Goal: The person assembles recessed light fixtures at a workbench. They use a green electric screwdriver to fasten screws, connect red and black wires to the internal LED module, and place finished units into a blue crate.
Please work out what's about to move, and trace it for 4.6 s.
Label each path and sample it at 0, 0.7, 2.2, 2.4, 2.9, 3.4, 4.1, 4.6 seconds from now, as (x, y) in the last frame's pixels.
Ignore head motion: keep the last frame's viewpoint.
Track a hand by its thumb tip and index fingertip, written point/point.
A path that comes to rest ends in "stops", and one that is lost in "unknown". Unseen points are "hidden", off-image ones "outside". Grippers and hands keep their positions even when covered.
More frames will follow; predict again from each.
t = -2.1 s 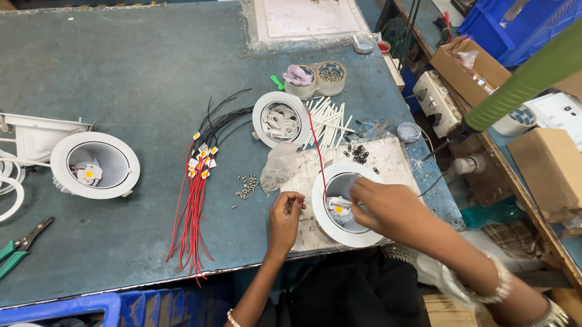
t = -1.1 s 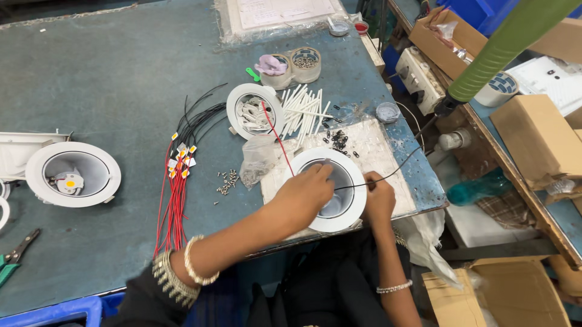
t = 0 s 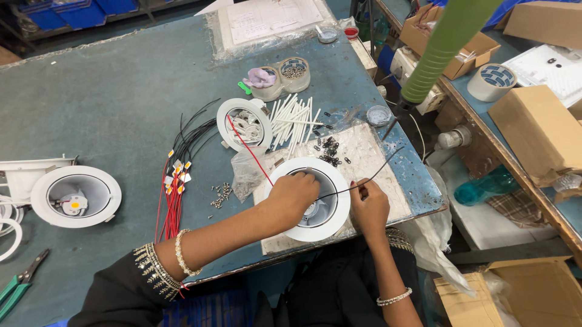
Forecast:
left hand: (298, 203)/(308, 195) (299, 202)/(310, 194) (276, 198)/(297, 184) (282, 201)/(301, 188) (274, 200)/(289, 189) (300, 203)/(311, 197) (301, 205)/(308, 198) (298, 209)/(306, 198)

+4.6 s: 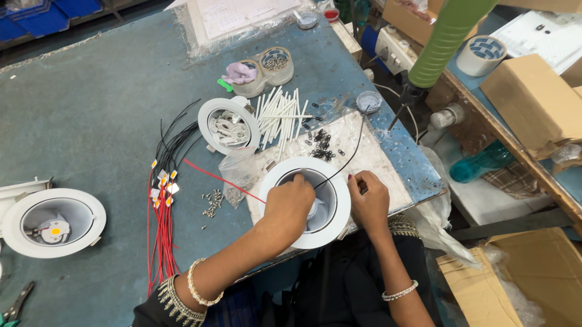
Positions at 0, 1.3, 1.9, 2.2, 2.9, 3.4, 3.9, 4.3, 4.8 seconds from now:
right hand: (351, 176)/(356, 184) (344, 153)/(345, 155) (342, 155)/(340, 151) (341, 157)/(335, 153) (332, 167)/(327, 158) (339, 161)/(335, 155) (331, 160)/(325, 155) (318, 171)/(313, 151) (316, 174)/(313, 152)

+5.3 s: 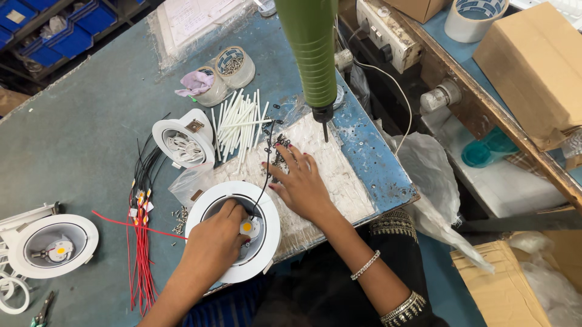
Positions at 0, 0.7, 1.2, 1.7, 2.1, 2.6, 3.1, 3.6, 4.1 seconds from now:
LED module with red and black wires: (248, 227) (250, 227) (258, 224) (266, 224) (265, 225) (263, 227) (259, 230) (258, 231) (263, 228)
left hand: (247, 239)/(242, 219) (247, 236)/(243, 218) (250, 229)/(252, 214) (255, 227)/(258, 217) (252, 230)/(257, 218) (249, 228)/(253, 218) (245, 232)/(248, 221) (244, 233)/(247, 222) (249, 230)/(254, 218)
right hand: (271, 185)/(266, 164) (273, 198)/(264, 183) (272, 212)/(267, 194) (308, 208)/(309, 200) (327, 240)/(326, 230) (326, 208)/(324, 202) (333, 265)/(327, 256) (341, 262)/(341, 254) (337, 253)/(340, 251)

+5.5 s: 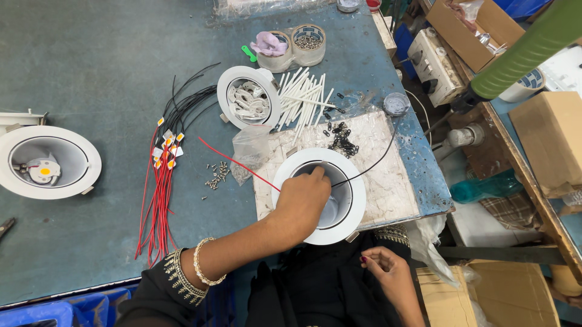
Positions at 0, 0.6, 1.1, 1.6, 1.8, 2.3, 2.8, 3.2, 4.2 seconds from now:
left hand: (311, 202)/(319, 193) (310, 200)/(316, 192) (306, 202)/(314, 190) (305, 203)/(312, 191) (306, 202)/(313, 192) (310, 200)/(316, 190) (309, 205)/(318, 189) (232, 204)/(230, 202) (242, 212)/(240, 210)
right hand: (366, 260)/(363, 255) (354, 260)/(352, 257) (355, 264)/(354, 262) (364, 259)/(361, 255) (383, 245)/(378, 238) (341, 199)/(343, 190) (347, 199)/(347, 188) (314, 206)/(311, 200) (301, 188)/(310, 187)

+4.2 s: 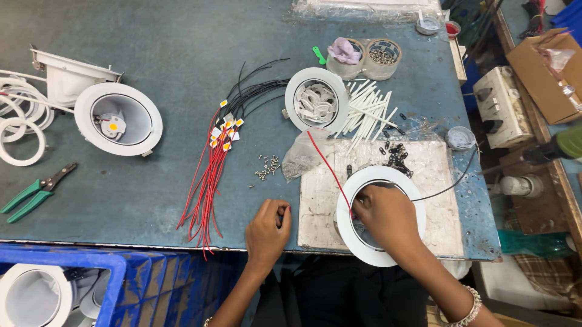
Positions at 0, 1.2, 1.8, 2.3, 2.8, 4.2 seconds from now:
green electric screwdriver: (566, 145) (566, 145) (566, 145) outside outside outside
left hand: (287, 210)/(285, 208) (287, 210)/(284, 209) (286, 211)/(284, 210) (286, 214)/(277, 198) (373, 218)/(371, 216) (371, 211)/(370, 206)
right hand: (355, 202)/(362, 203) (375, 221)/(375, 215) (375, 222)/(373, 210) outside outside outside/(533, 195)

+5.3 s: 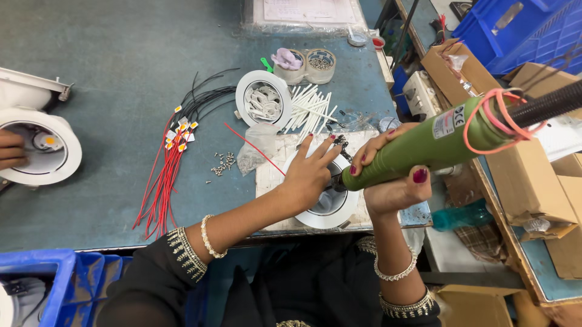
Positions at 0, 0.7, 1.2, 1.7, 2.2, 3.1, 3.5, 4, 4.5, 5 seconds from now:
green electric screwdriver: (423, 150) (549, 219) (493, 256) (485, 240) (479, 238) (476, 234) (482, 231) (454, 265) (469, 220) (486, 216)
left hand: (319, 185)/(320, 185) (337, 180)/(337, 159) (317, 128)/(318, 125) (311, 154)/(313, 150) (320, 159)/(322, 152) (318, 167)/(320, 162) (321, 149)/(320, 147) (299, 174)/(322, 166) (313, 191)/(317, 187) (310, 189)/(315, 187)
right hand: (423, 168)/(394, 138) outside/(506, 217) (507, 270)/(456, 242) (471, 238)/(455, 228) (491, 241)/(447, 225) (480, 247)/(447, 221) (502, 252)/(454, 228) (508, 246)/(495, 264) (510, 221)/(521, 194) (550, 246)/(502, 191)

